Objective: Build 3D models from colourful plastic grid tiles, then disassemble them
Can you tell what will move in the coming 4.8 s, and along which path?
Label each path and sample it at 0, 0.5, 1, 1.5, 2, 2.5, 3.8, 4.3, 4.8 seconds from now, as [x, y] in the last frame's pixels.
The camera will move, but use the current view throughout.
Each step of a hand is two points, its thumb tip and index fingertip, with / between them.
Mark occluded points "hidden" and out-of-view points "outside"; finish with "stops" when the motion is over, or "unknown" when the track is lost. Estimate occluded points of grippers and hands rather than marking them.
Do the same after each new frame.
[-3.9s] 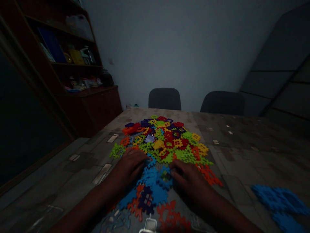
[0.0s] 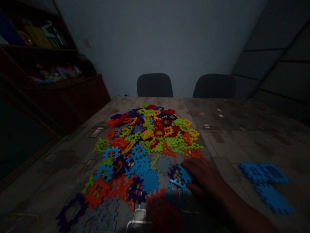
solid blue square tile: [151, 182] [151, 182] [151, 182] [151, 181] [151, 181] [152, 183] [128, 151] [133, 153] [172, 166]
solid blue square tile: [185, 175] [185, 175] [186, 176] [186, 174] [170, 179] hidden hidden hidden hidden
blue open frame tile: [177, 194] [177, 194] [177, 194] [177, 194] [177, 194] [168, 193] [172, 193] [175, 190] [231, 174]
right hand: [190, 182]/[180, 164] [190, 183]/[180, 165] [188, 183]/[180, 164] [191, 181]/[182, 161] [171, 188]/[164, 159] [166, 194]/[161, 172] [178, 190]/[167, 179] [173, 195]/[173, 167] [243, 187]/[227, 149]

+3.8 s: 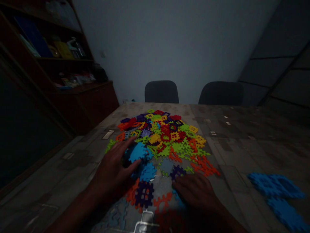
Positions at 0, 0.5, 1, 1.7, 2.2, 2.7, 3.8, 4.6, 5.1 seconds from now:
solid blue square tile: [138, 153] [141, 155] [177, 170] [257, 202] hidden hidden [284, 210] [289, 212] [283, 206]
blue open frame tile: [178, 199] [181, 196] [239, 183] [287, 184] stops
right hand: [184, 196]/[173, 184] [179, 201]/[179, 173] [251, 197]/[234, 157] [303, 195]/[284, 161] outside outside/[291, 208] [304, 228]/[289, 202] outside/[299, 204] outside/[291, 186]

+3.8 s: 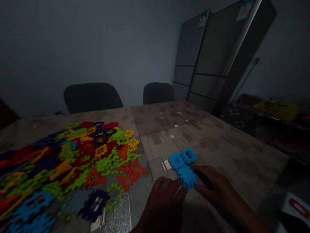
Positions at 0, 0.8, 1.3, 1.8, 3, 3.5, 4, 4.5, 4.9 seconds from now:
blue window tile: hidden hidden hidden outside outside [70, 224] stops
blue window tile: [34, 205] [34, 205] [34, 205] [34, 205] [31, 207] [44, 204] [49, 207] [56, 212] [64, 217]
left hand: [178, 197]/[186, 190] [167, 185]/[176, 167] [167, 180]/[169, 160] [153, 219]/[162, 204] outside/[32, 218] [26, 220]/[34, 190] [30, 218]/[43, 206] [17, 213]/[34, 204] [28, 231]/[44, 224]
right hand: [197, 184]/[190, 169] [200, 177]/[194, 167] [197, 159]/[190, 156] unknown

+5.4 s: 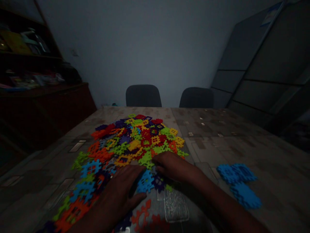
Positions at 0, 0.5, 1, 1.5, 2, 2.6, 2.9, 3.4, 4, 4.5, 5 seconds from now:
blue window tile: [145, 184] [145, 184] [143, 184] [143, 187] [141, 190] stops
blue window tile: [83, 191] [83, 191] hidden hidden hidden [86, 191] [87, 190] [95, 188] [124, 181] [128, 182] [130, 179]
left hand: [143, 193]/[144, 168] [136, 184]/[139, 163] [101, 165]/[108, 159] [111, 189]/[121, 173] [107, 169]/[114, 157] [75, 191]/[84, 184] [81, 193]/[80, 187] [87, 186]/[95, 183] [123, 173]/[129, 161] [127, 192]/[130, 168] [128, 192]/[135, 162]
right hand: [158, 168]/[157, 169] [154, 179]/[148, 170] [147, 195]/[142, 181] [148, 199]/[140, 182] [150, 182]/[146, 177] [148, 179]/[145, 180] [149, 176]/[145, 177] [154, 197]/[147, 181] [158, 181]/[149, 165] [159, 174]/[152, 166] [160, 173]/[153, 166]

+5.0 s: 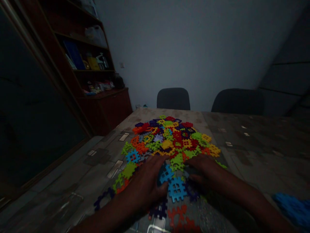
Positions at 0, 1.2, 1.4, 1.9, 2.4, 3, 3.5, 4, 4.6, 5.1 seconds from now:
blue window tile: [132, 156] [135, 156] [136, 156] [176, 177] [178, 181] [177, 185] hidden hidden hidden hidden
left hand: [163, 185]/[170, 160] [133, 152]/[135, 146] [135, 155]/[138, 148] [172, 169]/[173, 161] [174, 193]/[176, 168] [172, 202]/[181, 170] [174, 202]/[180, 177] [175, 203]/[178, 177] [173, 206]/[175, 176] [169, 203]/[176, 173]
right hand: [193, 177]/[185, 169] [194, 174]/[187, 169] [194, 175]/[187, 170] [194, 174]/[189, 170] [191, 183]/[184, 169] [187, 200]/[181, 179] [196, 177]/[190, 167] [192, 193]/[185, 173] [186, 202]/[176, 182] [186, 199]/[178, 184]

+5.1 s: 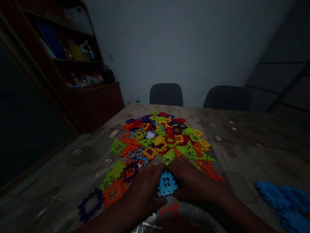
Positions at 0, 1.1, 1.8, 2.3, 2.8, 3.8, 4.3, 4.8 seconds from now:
blue window tile: [167, 184] [168, 182] [172, 175] [238, 169] [270, 187] [270, 190] stops
left hand: [160, 199]/[168, 169] [161, 198]/[167, 164] [163, 186]/[167, 154] [233, 180]/[234, 147] [271, 201]/[264, 163] [266, 222]/[259, 186] [267, 214]/[263, 179] [289, 213]/[280, 182]
right hand: [177, 193]/[169, 179] [178, 193]/[167, 174] [180, 190]/[174, 168] [255, 188]/[239, 163] [288, 206]/[270, 184] [294, 209]/[263, 175] [304, 206]/[270, 174] [309, 218]/[273, 175]

